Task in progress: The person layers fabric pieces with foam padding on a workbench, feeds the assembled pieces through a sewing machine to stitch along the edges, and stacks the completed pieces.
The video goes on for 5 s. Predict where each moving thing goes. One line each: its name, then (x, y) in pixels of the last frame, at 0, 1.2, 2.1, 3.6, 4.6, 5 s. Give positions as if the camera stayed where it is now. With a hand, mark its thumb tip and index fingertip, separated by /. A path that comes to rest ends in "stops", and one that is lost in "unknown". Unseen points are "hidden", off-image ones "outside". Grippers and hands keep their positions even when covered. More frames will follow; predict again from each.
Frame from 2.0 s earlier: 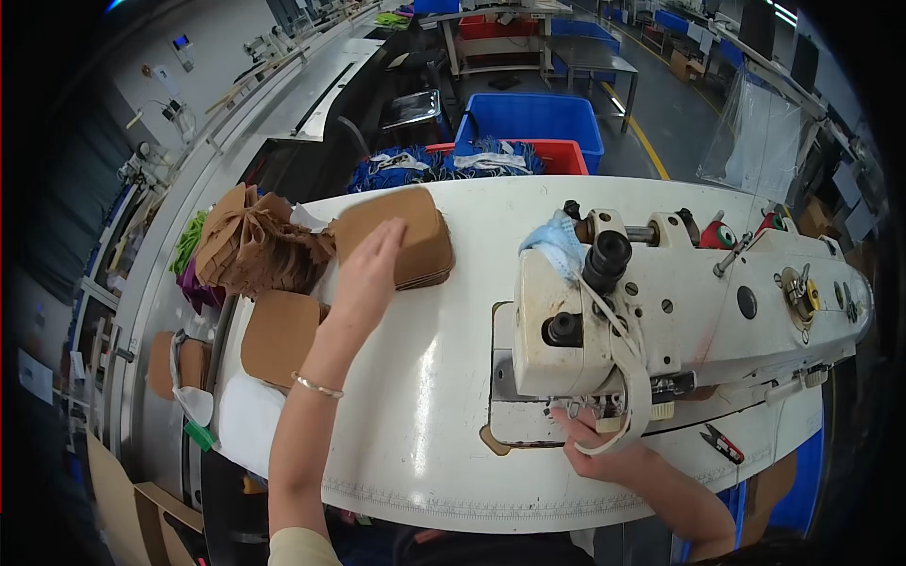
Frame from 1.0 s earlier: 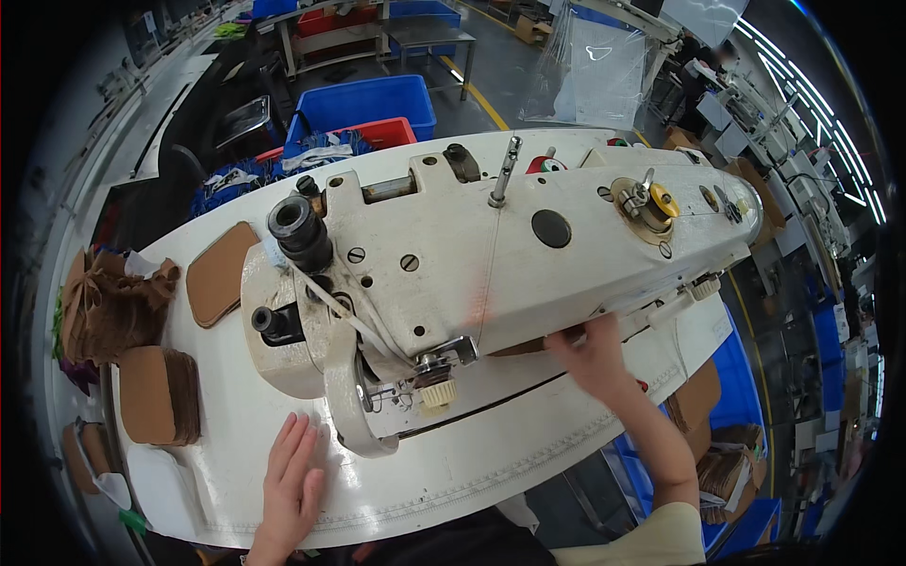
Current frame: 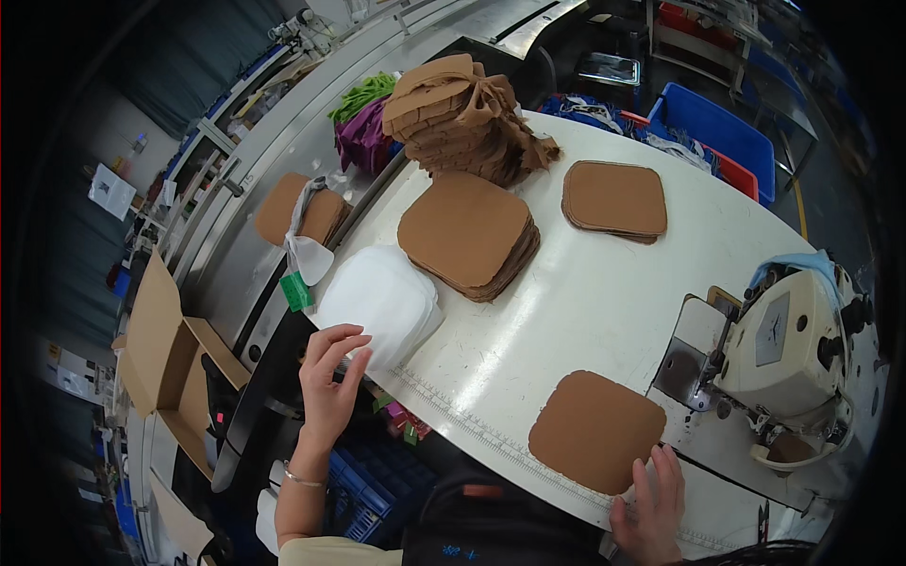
white foam padding sheet: (375, 304) (607, 513) (575, 429) (590, 436) (604, 435) (584, 432)
left hand: (370, 357)/(365, 339) (578, 495)/(603, 470) (542, 402)/(555, 388) (550, 412)/(565, 395) (574, 430)/(608, 396) (525, 471)/(574, 445)
right hand: (610, 499)/(637, 459) (618, 521)/(618, 482) (613, 510)/(620, 483) (619, 506)/(619, 489) (603, 490)/(641, 436) (586, 477)/(627, 414)

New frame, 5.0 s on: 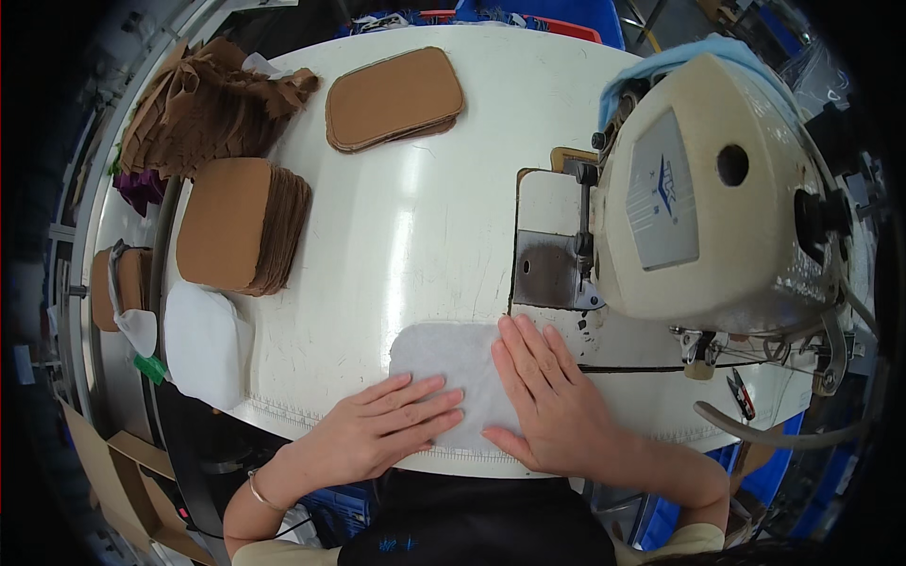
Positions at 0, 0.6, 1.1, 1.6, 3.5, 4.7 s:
white foam padding sheet: (460, 385) (464, 386) (470, 387) (466, 378) (505, 351) hidden
brown rounded fabric piece: (224, 222) (224, 222) (224, 222) (224, 222) (452, 415) (468, 395)
left hand: (422, 448)/(456, 404) (423, 428)/(446, 396) (464, 418)/(479, 385) (362, 384)/(369, 349) (475, 365)/(474, 351) (481, 352)/(495, 334)
right hand: (488, 432)/(501, 346) (487, 430)/(501, 348) (520, 432)/(523, 395) (507, 437)/(506, 363) (523, 459)/(515, 420) (537, 425)/(534, 385)

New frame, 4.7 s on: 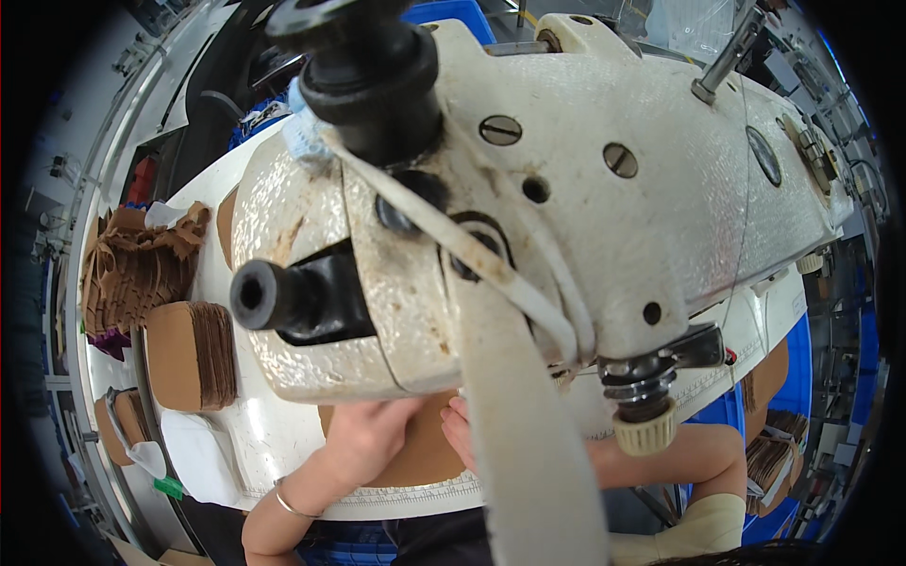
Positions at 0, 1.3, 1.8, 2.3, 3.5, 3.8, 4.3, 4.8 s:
brown rounded fabric piece: (408, 444) hidden hidden hidden (382, 364) (383, 363) (393, 362) hidden
left hand: (404, 405)/(410, 385) (424, 424)/(426, 392) (422, 423)/(435, 407) (415, 424)/(428, 405) (341, 392)/(343, 373) (341, 393)/(343, 374) (340, 393)/(343, 373) (412, 444)/(444, 432)
right hand: (481, 453)/(460, 420) (502, 419)/(481, 397) (503, 433)/(478, 411) (507, 427)/(490, 412) (529, 407)/(486, 395) (529, 406)/(482, 395) (522, 408)/(489, 392) (500, 449)/(471, 423)

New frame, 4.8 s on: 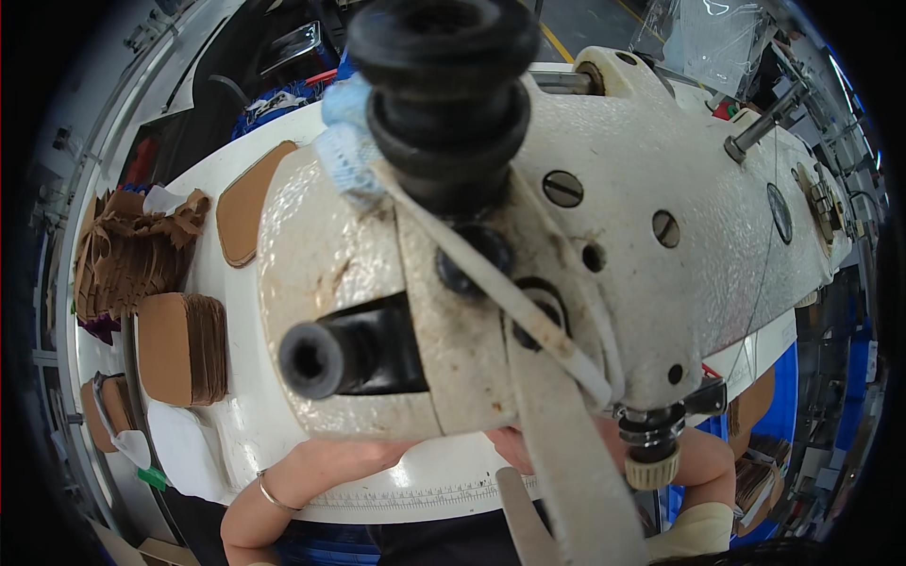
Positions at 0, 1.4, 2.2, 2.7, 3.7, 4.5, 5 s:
left hand: (408, 450)/(442, 441) (426, 428)/(456, 406) (389, 391)/(417, 370) (402, 392)/(428, 366) (414, 413)/(447, 394) (418, 383)/(440, 355) (439, 441)/(410, 351)
right hand: (498, 462)/(471, 434) (493, 400)/(492, 386) (495, 388)/(499, 378) (496, 394)/(496, 383) (494, 388)/(493, 374) (494, 385)/(490, 372) (532, 378)/(527, 365)

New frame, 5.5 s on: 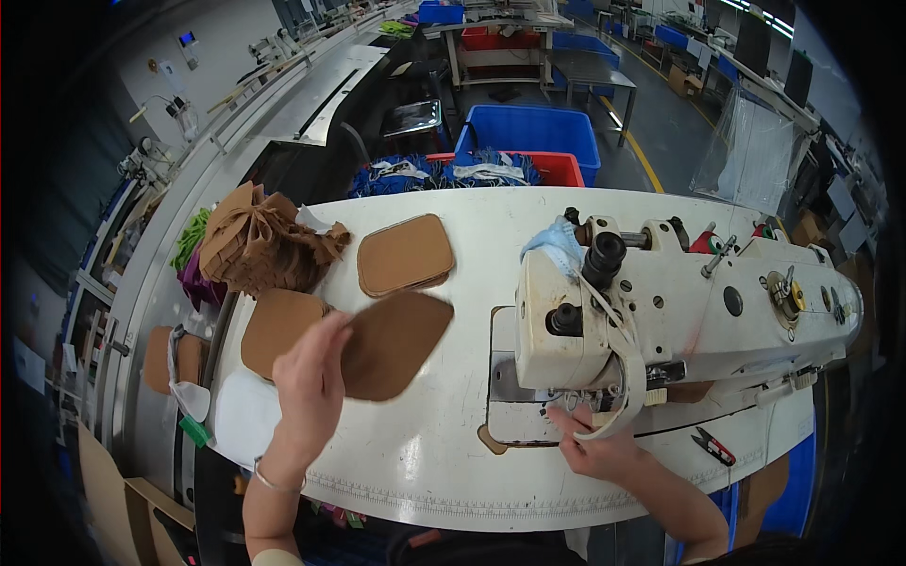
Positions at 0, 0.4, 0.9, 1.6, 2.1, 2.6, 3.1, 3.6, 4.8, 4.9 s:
brown rounded fabric piece: (388, 344) (400, 249) stops
brown fabric backing piece: hidden hidden hidden (485, 457) (447, 457) stops
white foam padding sheet: (246, 416) (246, 416) (246, 416) (246, 416) (246, 416) (249, 416) (256, 428) (490, 475) (461, 457) (461, 457)
left hand: (339, 332)/(345, 315) (419, 289)/(421, 259) (448, 468)/(452, 423) (449, 486)/(457, 443) (256, 459)/(251, 454) (269, 459)/(269, 451) (233, 447)/(240, 444) (476, 535)/(463, 497) (411, 454)/(415, 436) (410, 456)/(414, 437)
right hand: (572, 436)/(560, 422) (568, 444)/(559, 433) (680, 373)/(683, 352) (523, 506)/(514, 475) (525, 503)/(511, 478) (541, 498)/(525, 478) (540, 500)/(520, 479) (501, 494)/(486, 478) (530, 506)/(516, 484) (532, 511)/(518, 490)

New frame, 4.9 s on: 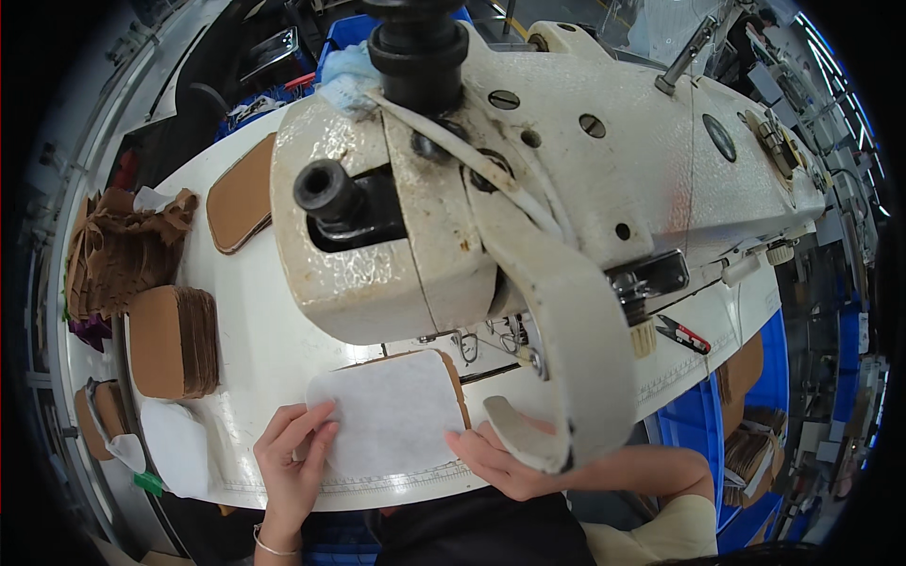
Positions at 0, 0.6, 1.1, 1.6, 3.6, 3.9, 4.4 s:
white foam padding sheet: (385, 413) (387, 414) (401, 418) (398, 412) (399, 399) stops
brown rounded fabric piece: (156, 341) (156, 341) (156, 341) (156, 341) (394, 488) (388, 477) (394, 424)
left hand: (331, 429)/(325, 406) (334, 429)/(325, 403) (340, 425)/(336, 398) (336, 423)/(324, 391) (391, 460)/(371, 420) (383, 425)/(380, 413) (400, 372)/(395, 358)
right hand: (488, 454)/(462, 435) (489, 467)/(468, 445) (495, 451)/(478, 442) (486, 467)/(473, 433) (421, 509)/(417, 502) (465, 486)/(431, 453) (479, 444)/(460, 414)

